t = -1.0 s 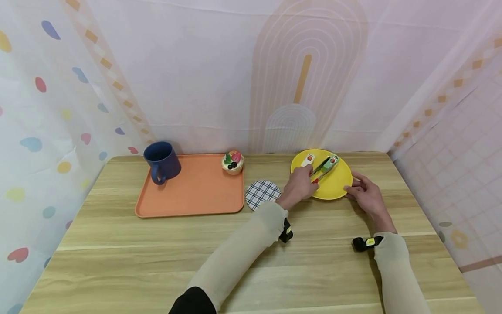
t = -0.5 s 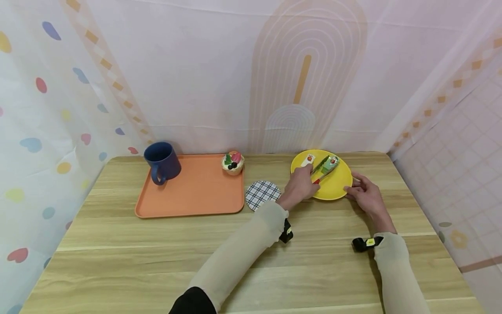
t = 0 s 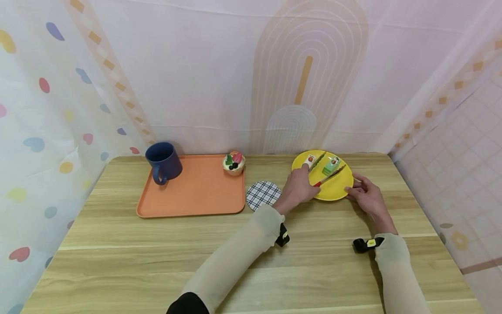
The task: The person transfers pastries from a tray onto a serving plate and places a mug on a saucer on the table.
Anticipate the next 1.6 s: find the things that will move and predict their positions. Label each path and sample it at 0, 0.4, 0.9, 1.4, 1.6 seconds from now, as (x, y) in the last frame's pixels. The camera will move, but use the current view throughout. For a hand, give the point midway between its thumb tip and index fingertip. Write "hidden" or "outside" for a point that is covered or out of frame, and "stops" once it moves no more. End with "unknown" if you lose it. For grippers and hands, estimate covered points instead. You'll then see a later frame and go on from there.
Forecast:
metal tongs with red handles: (319, 183) (317, 185) (313, 185) (308, 184) (305, 184)
left hand: (302, 180) (300, 181) (295, 181) (291, 181) (288, 181)

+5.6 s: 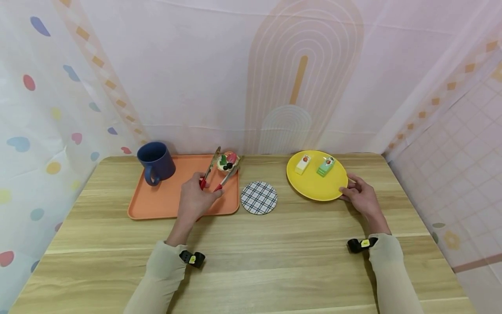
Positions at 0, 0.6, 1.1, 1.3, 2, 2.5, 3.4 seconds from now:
metal tongs with red handles: (220, 186) (220, 187) (219, 188) (219, 188) (219, 188) (221, 187) (231, 186)
round fruit-topped cupcake: (227, 163) (227, 163) (228, 162) (228, 163) (227, 162) (229, 161) (240, 159)
left hand: (204, 185) (204, 188) (205, 190) (205, 190) (205, 188) (207, 188) (217, 186)

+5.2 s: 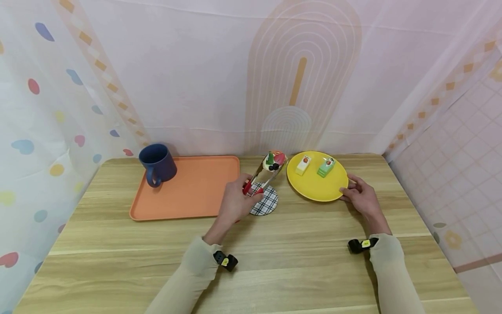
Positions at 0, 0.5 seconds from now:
metal tongs with red handles: (262, 189) (272, 191)
round fruit-topped cupcake: (275, 162) (285, 165)
left hand: (248, 188) (258, 189)

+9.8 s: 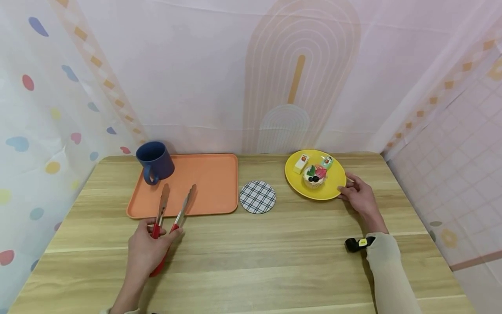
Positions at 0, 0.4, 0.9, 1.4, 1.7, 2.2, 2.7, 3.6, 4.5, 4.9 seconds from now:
left hand: (161, 225) (160, 234) (161, 235) (153, 225) (149, 217) (139, 198) (130, 183) (137, 174) (147, 172) (146, 172)
right hand: (330, 179) (330, 179) (330, 179) (329, 181) (332, 179) (326, 174) (311, 174) (276, 188) (259, 193) (254, 197)

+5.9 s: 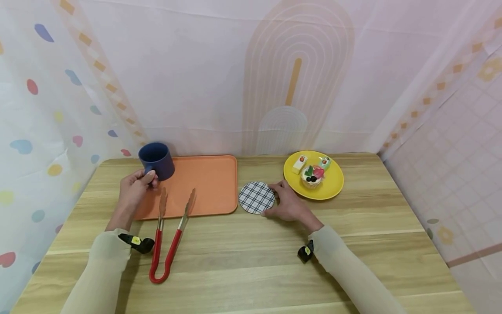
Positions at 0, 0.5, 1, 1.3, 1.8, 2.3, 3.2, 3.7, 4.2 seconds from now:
dark blue mug: (157, 161) (158, 158) (162, 158) (165, 156) (173, 155) (182, 154) (205, 159) (214, 161) (226, 165)
left hand: (146, 173) (147, 171) (150, 171) (154, 171) (161, 172) (169, 173) (190, 179) (198, 180) (210, 184)

